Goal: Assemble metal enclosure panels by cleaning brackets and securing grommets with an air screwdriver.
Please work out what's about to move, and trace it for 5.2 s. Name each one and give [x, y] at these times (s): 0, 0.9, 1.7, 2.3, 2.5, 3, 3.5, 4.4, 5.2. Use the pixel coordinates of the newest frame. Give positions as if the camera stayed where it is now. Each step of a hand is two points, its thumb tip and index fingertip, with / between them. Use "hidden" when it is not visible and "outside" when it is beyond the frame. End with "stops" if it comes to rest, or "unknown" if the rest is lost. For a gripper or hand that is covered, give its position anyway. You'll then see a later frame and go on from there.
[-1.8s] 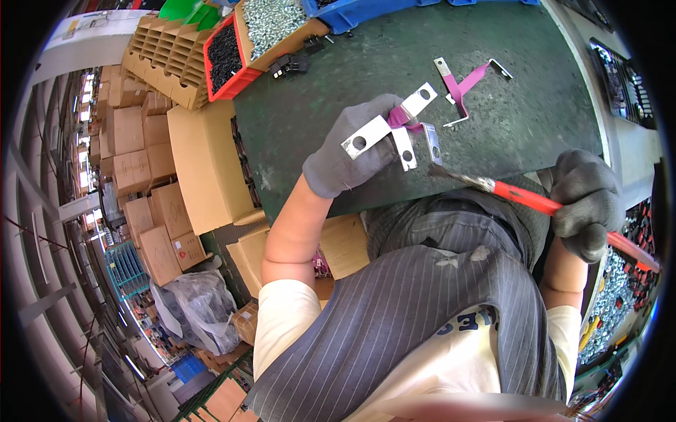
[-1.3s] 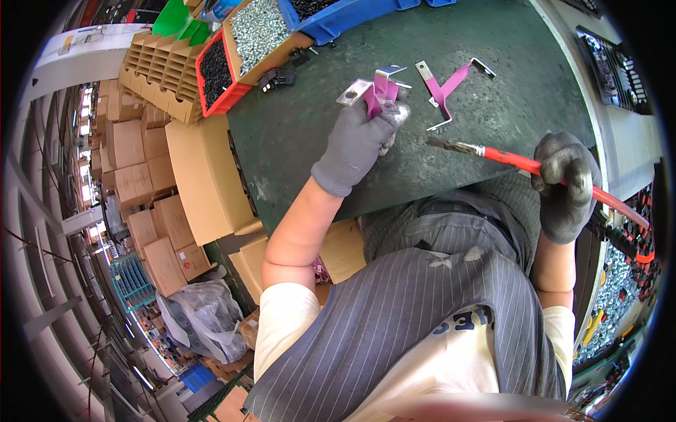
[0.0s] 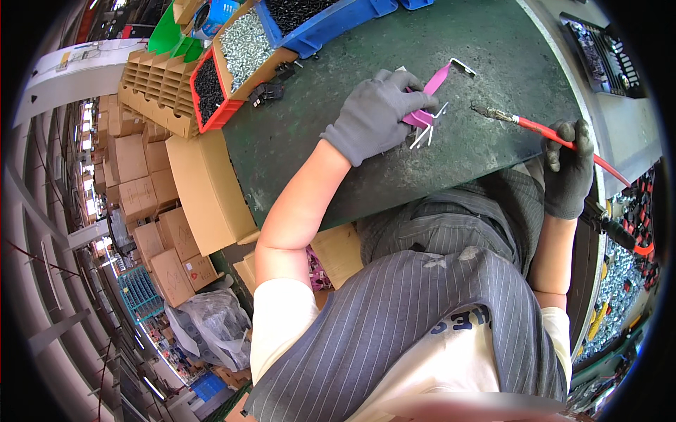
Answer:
red-handled brush: [547, 133] [538, 192] [545, 167] [559, 150] [543, 168] [534, 186] [533, 191] [533, 122] outside
bunch of pink metal brackets: [418, 121] [384, 146] [385, 89] [405, 99] [384, 130] [376, 148] [382, 154] outside hidden
pink metal bracket: [423, 102] [420, 154] hidden hidden hidden hidden hidden hidden hidden
pink metal bracket: [437, 79] [437, 79] [437, 79] [437, 102] [422, 140] [413, 158] [421, 164] hidden hidden
left hand: [413, 119]/[432, 104] [410, 153]/[421, 132] [426, 112]/[424, 90] [421, 102]/[423, 85] [412, 137]/[416, 124] [405, 156]/[408, 141] [405, 162]/[413, 148] outside [337, 109]/[340, 97]
right hand: [585, 130]/[571, 127] [614, 214]/[566, 208] [598, 168]/[569, 179] [612, 147]/[586, 161] [610, 165]/[579, 182] [596, 187]/[560, 192] [597, 203]/[564, 206] [559, 103]/[543, 118] outside

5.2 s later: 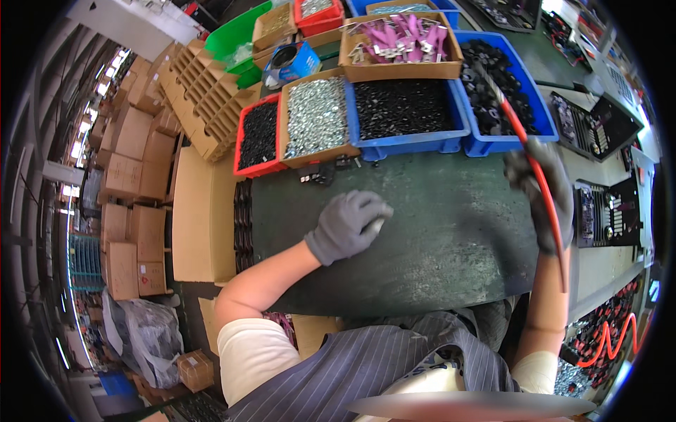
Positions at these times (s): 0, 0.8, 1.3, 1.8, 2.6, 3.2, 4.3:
red-handled brush: [527, 148] [290, 33] hidden hidden [299, 21] stops
left hand: [379, 220]/[387, 212] [365, 232]/[367, 227] [361, 239]/[365, 234] [411, 72]/[413, 60] [419, 16]/[399, 6] [483, 206]/[488, 188] [479, 201]/[484, 186]
right hand: [534, 185]/[529, 140] [297, 4]/[288, 2] [322, 58]/[321, 48] [506, 260]/[505, 252] [496, 263]/[498, 255] [497, 305]/[496, 291] [559, 387]/[562, 381]

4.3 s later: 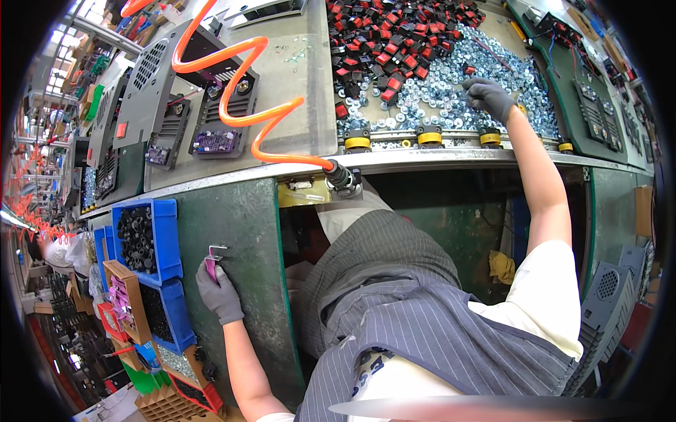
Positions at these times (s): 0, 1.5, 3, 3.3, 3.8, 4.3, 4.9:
green pallet carrying enclosure panels: [579, 93] hidden hidden [573, 77] [570, 79] [521, 69] [385, 65]
right hand: [472, 90]/[465, 86] [352, 116]/[358, 121] [410, 47]/[416, 42] [558, 112]/[575, 107] [564, 121]/[572, 116] [481, 104]/[504, 106] [309, 137]/[317, 127]

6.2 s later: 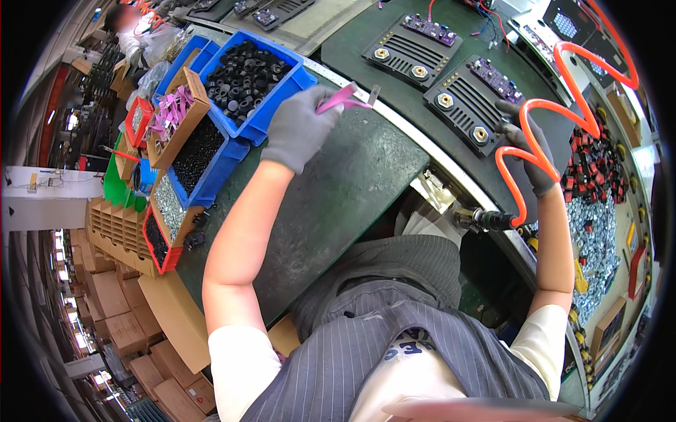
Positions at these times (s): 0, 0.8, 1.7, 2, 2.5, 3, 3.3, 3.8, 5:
pink metal bracket: [338, 100] [408, 28] [409, 37] [410, 39] [414, 43] [421, 55] stops
pink metal bracket: [338, 98] [420, 28] [427, 28] [428, 27] [354, 77] [402, 118] [463, 115] [487, 116] hidden
left hand: [341, 107]/[334, 98] [416, 35]/[404, 32] [423, 33]/[410, 26] [425, 31]/[410, 25] [349, 95]/[350, 82] [390, 130]/[393, 119] [460, 111]/[450, 99] [497, 109]/[483, 97] [497, 105]/[489, 97]
right hand: [511, 126]/[504, 109] [436, 69]/[423, 59] [422, 68]/[427, 66] [426, 66]/[430, 64] [423, 62]/[432, 58] [492, 75]/[480, 59] [545, 124]/[535, 114] [527, 137]/[522, 119] [490, 136]/[490, 123]

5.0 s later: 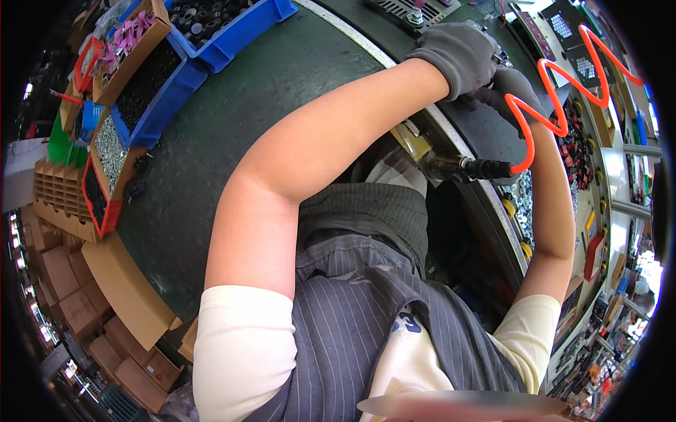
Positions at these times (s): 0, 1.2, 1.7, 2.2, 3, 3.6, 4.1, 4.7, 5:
small black plastic part: hidden hidden hidden hidden [156, 161] [246, 215] [296, 228] hidden hidden
left hand: [493, 63]/[484, 55] [373, 109]/[375, 80] [150, 189]/[142, 175] [154, 170]/[148, 159] [160, 159]/[156, 152] [251, 210]/[243, 205] [297, 228]/[289, 221] [434, 236]/[435, 235] [413, 176]/[418, 161]
right hand: [480, 91]/[480, 80] [480, 85]/[484, 81] [489, 71]/[493, 89] [536, 124]/[530, 128] [539, 166]/[530, 160] [537, 174]/[540, 163] [545, 200]/[546, 185] [444, 257]/[452, 235] [513, 217]/[509, 209]

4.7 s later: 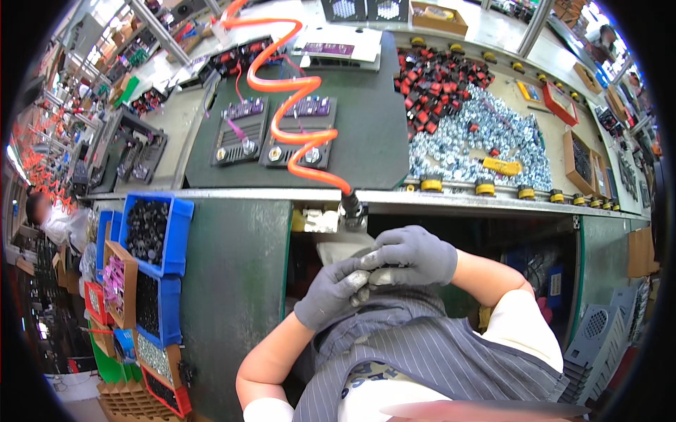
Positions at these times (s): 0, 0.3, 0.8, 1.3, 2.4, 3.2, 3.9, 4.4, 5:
stack of grey metal panels: [597, 343] [597, 343] [597, 343] [597, 343] [589, 347] [589, 346] [606, 295] [610, 276] [612, 258]
left hand: [365, 275]/[377, 269] [327, 249]/[325, 235] [283, 247]/[280, 235] [289, 204]/[275, 165] [263, 190]/[264, 163] [267, 195]/[268, 171] [264, 192]/[260, 173] [265, 200]/[261, 177] [274, 211]/[268, 183]
right hand: [383, 281]/[371, 264] [432, 191]/[425, 189] [436, 65]/[432, 68] [530, 172]/[533, 163] [603, 385]/[590, 400] [604, 372]/[595, 382] [628, 318]/[636, 320] [634, 264]/[636, 275] [617, 234]/[625, 234]

